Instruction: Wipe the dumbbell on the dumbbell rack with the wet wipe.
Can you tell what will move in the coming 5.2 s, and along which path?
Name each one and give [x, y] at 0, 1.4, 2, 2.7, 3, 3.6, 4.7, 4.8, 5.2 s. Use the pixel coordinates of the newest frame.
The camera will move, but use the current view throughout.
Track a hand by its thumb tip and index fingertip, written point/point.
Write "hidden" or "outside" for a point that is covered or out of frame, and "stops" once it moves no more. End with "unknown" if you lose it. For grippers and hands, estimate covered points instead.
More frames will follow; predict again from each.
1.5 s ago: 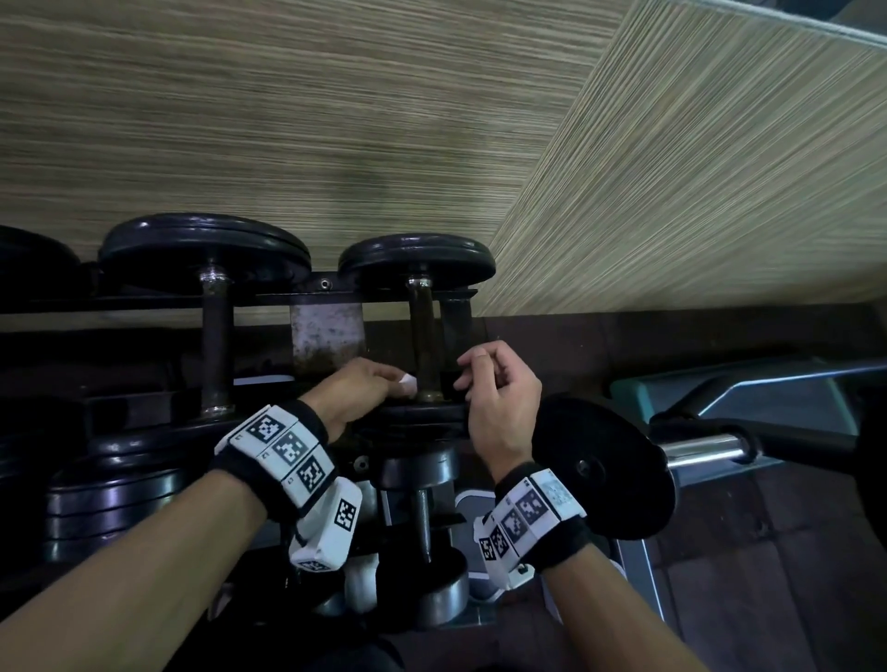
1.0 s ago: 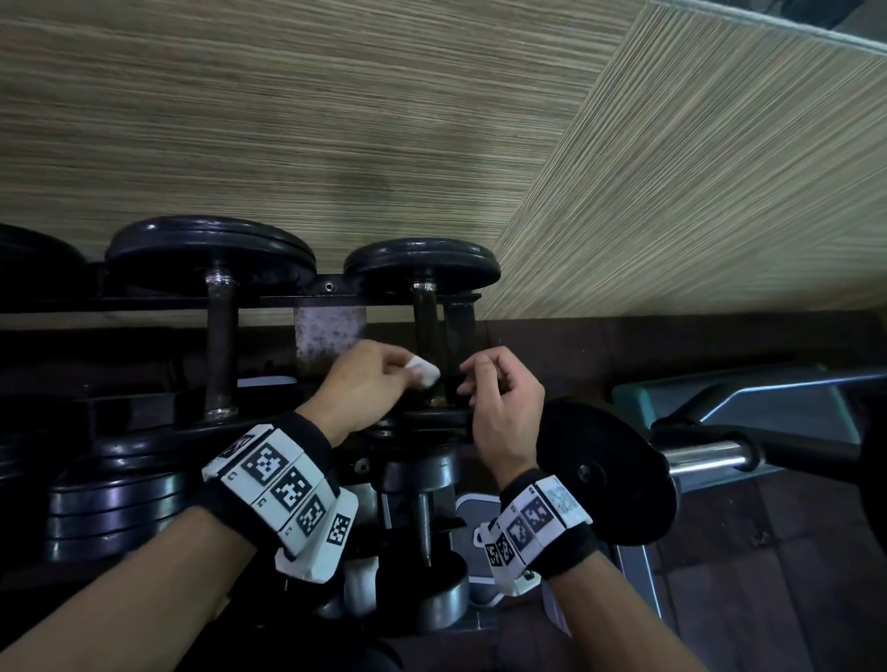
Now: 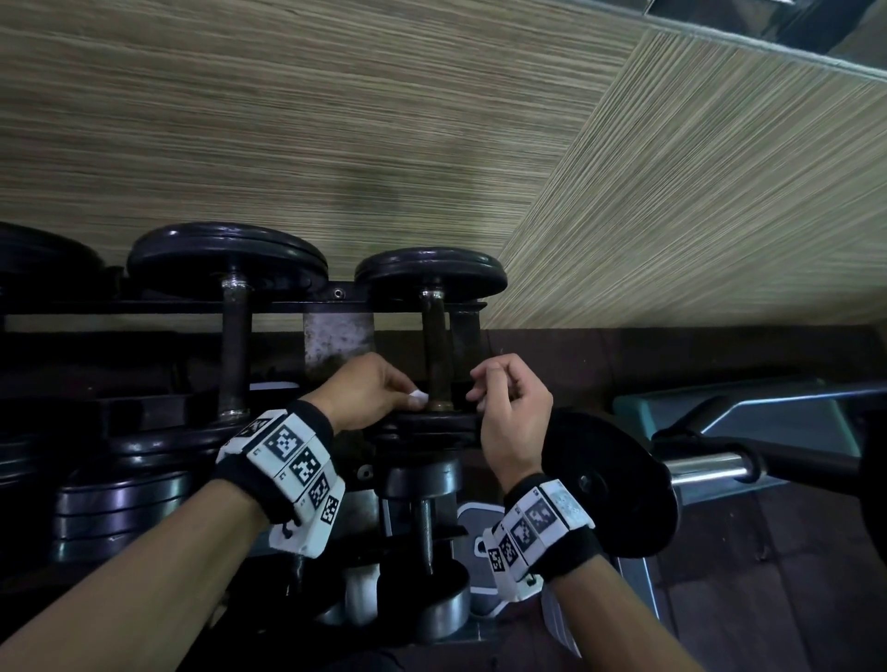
small white wet wipe: [419, 398] [458, 311] [460, 318] [444, 303] [452, 299] [450, 317] [434, 342] [422, 328] [423, 315]
left hand: [428, 397]/[428, 399] [397, 370]/[416, 378] [399, 372]/[418, 380] [399, 371]/[420, 381] [399, 372]/[420, 382] [399, 372]/[421, 384] [426, 341]/[433, 337] [413, 323]/[411, 325] [408, 321]/[423, 315]
right hand: [493, 365]/[473, 378] [456, 309]/[443, 307] [460, 313]/[452, 324] [444, 308]/[439, 306] [461, 301]/[456, 302] [451, 310]/[437, 312] [445, 340]/[438, 337] [462, 338]/[456, 335] [482, 333]/[469, 341]

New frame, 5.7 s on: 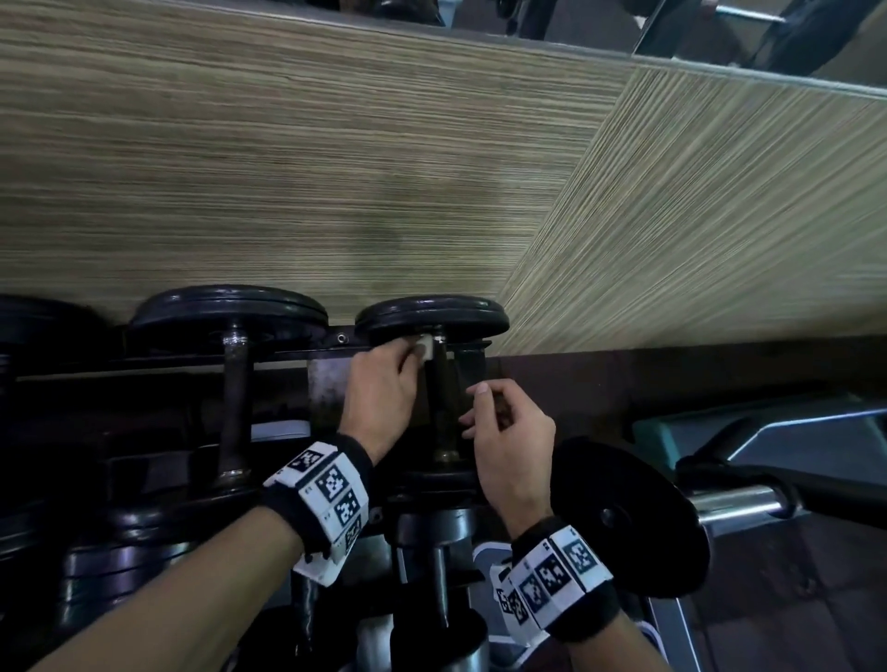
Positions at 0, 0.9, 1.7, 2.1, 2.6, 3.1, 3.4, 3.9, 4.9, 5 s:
small white wet wipe: [424, 346] [416, 349] [418, 348] [419, 348] [430, 383] [456, 368] [460, 371] [457, 372] [449, 399] [461, 415]
left hand: [421, 346]/[427, 346] [409, 347]/[417, 347] [408, 364]/[420, 350] [408, 348]/[418, 347] [422, 378]/[429, 373] [264, 426]/[269, 410] [264, 426]/[265, 411] [264, 427]/[266, 414] [264, 426]/[267, 429] [261, 427]/[264, 429]
right hand: [484, 386]/[469, 394] [485, 387]/[470, 397] [484, 387]/[470, 395] [484, 387]/[469, 396] [437, 379]/[432, 378] [456, 361]/[444, 362] [461, 373]/[444, 374] [459, 374]/[444, 383] [464, 411]/[431, 416] [464, 417]/[445, 423]

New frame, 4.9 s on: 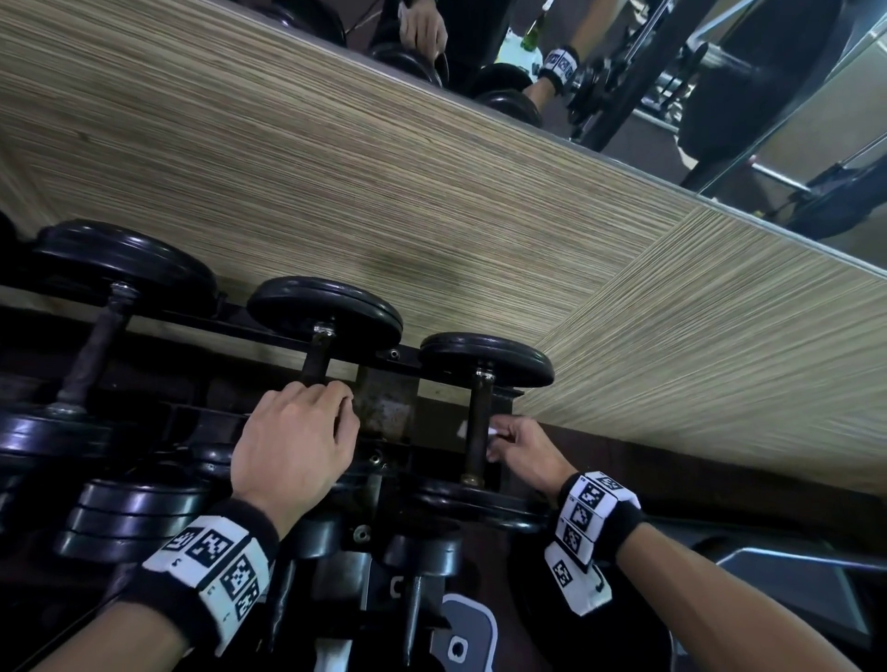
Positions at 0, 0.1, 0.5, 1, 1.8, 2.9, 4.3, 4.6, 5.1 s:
small white wet wipe: [485, 431] [493, 447] [492, 463] [475, 461] [497, 398] [502, 393] [470, 439] [480, 390] [496, 389]
right hand: [494, 445]/[468, 441] [493, 450]/[478, 451] [488, 467]/[482, 472] [481, 470]/[471, 473] [493, 408]/[480, 401] [504, 400]/[497, 392] [465, 440]/[459, 441] [483, 394]/[472, 389] [496, 392]/[484, 385]

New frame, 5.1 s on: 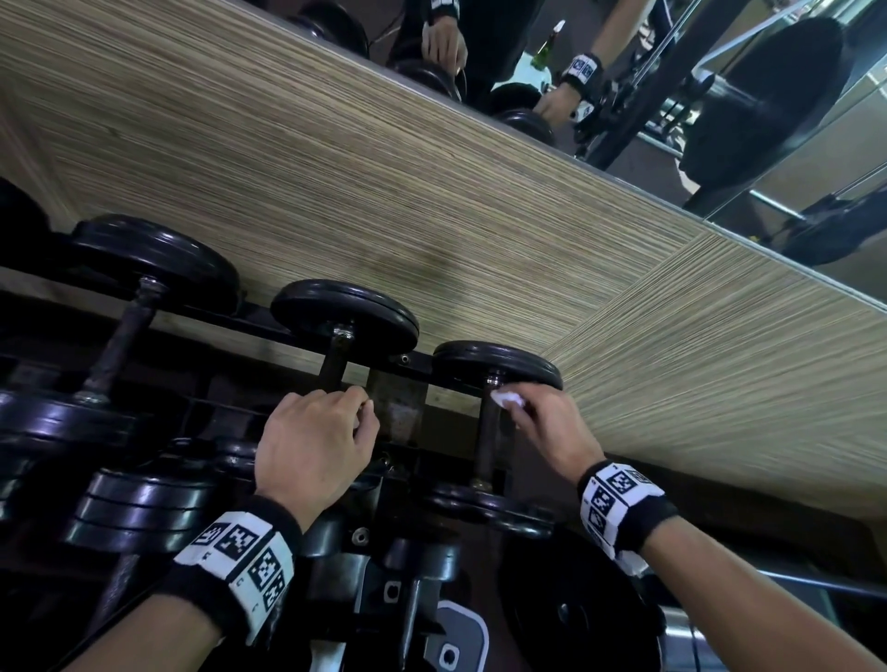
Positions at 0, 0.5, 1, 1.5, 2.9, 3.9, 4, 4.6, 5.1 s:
small white wet wipe: [507, 398] [504, 400] [483, 420] [484, 441] [468, 439] [473, 415] [471, 429] [467, 450] [465, 468]
left hand: [368, 404]/[360, 415] [369, 404]/[361, 419] [366, 405]/[362, 417] [499, 448]/[500, 433] [467, 450]/[477, 452] [472, 422]/[484, 424] [466, 428]/[477, 426] [474, 458]/[480, 460] [468, 474]/[470, 473]
right hand: [507, 401]/[495, 394] [505, 404]/[495, 393] [482, 422]/[471, 423] [487, 443]/[486, 435] [526, 430]/[510, 450] stops

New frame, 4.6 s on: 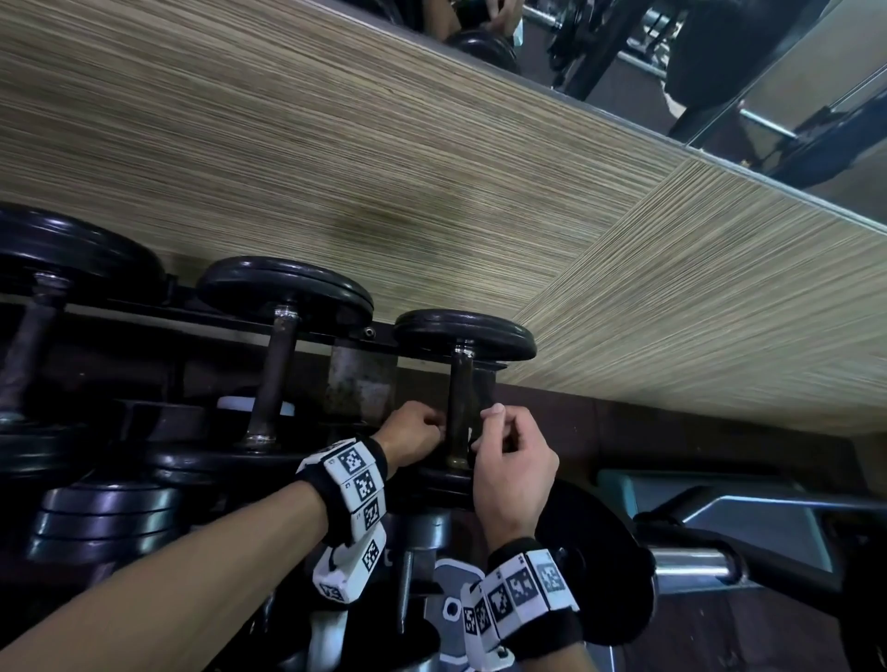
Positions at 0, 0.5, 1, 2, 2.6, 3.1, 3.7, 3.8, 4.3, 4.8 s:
small white wet wipe: [440, 425] [438, 444] [443, 400] [400, 416] [296, 422] [287, 433] [252, 434] [276, 435] [276, 436] [295, 436]
left hand: [447, 433]/[454, 434] [442, 449]/[444, 449] [445, 407]/[452, 412] [393, 409]/[404, 406] [1, 381]/outside outside/[0, 396] outside stops
right hand: [499, 406]/[483, 426] [499, 406]/[482, 423] [496, 404]/[482, 428] [418, 401]/[413, 390] [293, 430]/[300, 440] [269, 435]/[287, 447] [239, 436]/[255, 437] [263, 438]/[286, 440] [257, 439]/[273, 445] [285, 435]/[311, 432]

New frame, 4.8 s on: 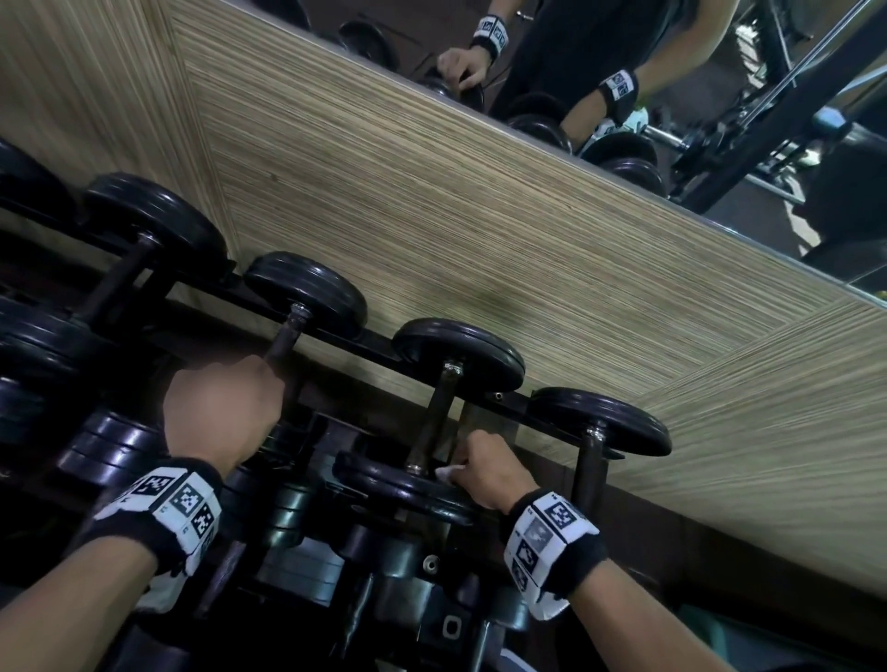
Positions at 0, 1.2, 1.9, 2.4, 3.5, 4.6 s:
small white wet wipe: [448, 474] [434, 463] [403, 449] [400, 452] [417, 424] [466, 400]
left hand: [273, 375]/[262, 392] [432, 465]/[442, 454] [408, 460]/[414, 463] [402, 454]/[404, 463] [414, 406]/[414, 406] [370, 270]/[351, 275]
right hand: [438, 471]/[463, 475] [437, 464]/[449, 452] [472, 450]/[442, 449] [477, 456]/[445, 452] [429, 423]/[428, 423] [463, 388]/[453, 389]

